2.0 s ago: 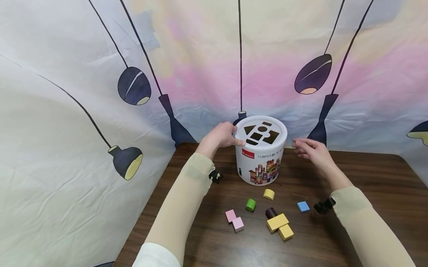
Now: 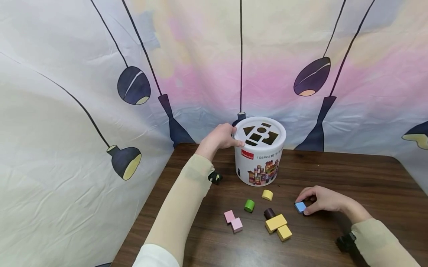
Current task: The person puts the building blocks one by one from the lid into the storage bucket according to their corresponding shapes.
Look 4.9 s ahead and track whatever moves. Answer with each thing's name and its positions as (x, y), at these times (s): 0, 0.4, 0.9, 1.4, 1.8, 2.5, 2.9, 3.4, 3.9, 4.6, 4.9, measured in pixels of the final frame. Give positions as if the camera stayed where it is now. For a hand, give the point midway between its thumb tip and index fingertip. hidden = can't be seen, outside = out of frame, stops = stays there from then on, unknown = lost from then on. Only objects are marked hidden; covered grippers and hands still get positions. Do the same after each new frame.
blue block: (301, 207) (300, 205) (301, 203) (301, 200) (301, 196) (306, 162) (302, 144) (290, 135) (283, 128) (275, 123) (273, 122)
right hand: (295, 209) (296, 206) (295, 206) (295, 199) (296, 196) (303, 161) (300, 143) (287, 134) (280, 128) (271, 122) (268, 120)

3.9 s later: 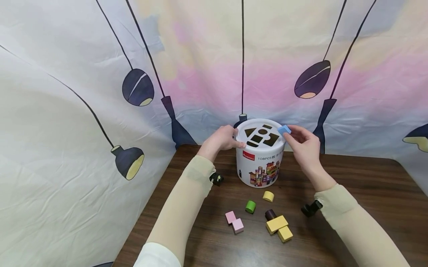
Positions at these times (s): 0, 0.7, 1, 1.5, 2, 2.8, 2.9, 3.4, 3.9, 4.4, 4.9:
blue block: (284, 130) (276, 125) (274, 124) (273, 122) (269, 122) (268, 123) (268, 123) hidden hidden hidden hidden
right hand: (281, 130) (272, 123) (269, 122) (269, 121) (266, 120) stops

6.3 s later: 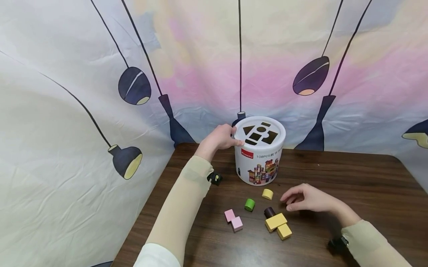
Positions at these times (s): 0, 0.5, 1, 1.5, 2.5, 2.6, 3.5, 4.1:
yellow arch block: (276, 222) (276, 222) (275, 222) (275, 221) (278, 220) (278, 220) (281, 206) (281, 196)
right hand: (280, 205) (279, 217) (278, 218) (278, 218) (280, 217) (280, 217) (281, 205) (281, 198)

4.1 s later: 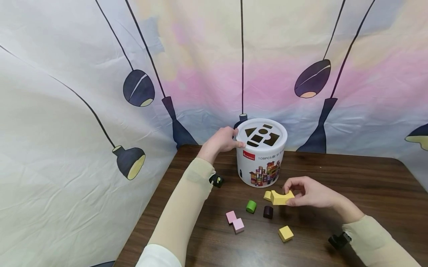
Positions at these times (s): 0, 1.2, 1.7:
yellow arch block: (282, 198) (280, 143) (276, 136)
right hand: (282, 200) (280, 143) (275, 135)

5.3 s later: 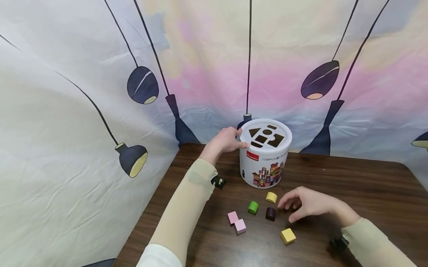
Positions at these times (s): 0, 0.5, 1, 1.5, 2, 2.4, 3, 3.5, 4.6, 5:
yellow cube block: (288, 236) (288, 236) (287, 236) (287, 236) (287, 235) (287, 234) (285, 232) (283, 204) (266, 137) (262, 133)
right hand: (279, 213) (281, 231) (283, 236) (285, 238) (284, 237) (284, 237) (282, 233) (278, 205) (263, 135) (256, 131)

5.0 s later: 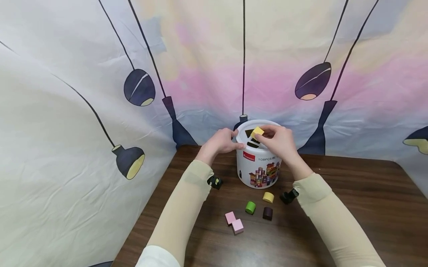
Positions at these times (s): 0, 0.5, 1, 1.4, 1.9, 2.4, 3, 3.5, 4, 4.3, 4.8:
right hand: (252, 132) (251, 134) (252, 136) (252, 137) (252, 137) (253, 137) (257, 151) (270, 166) (268, 190) (268, 194) (265, 195)

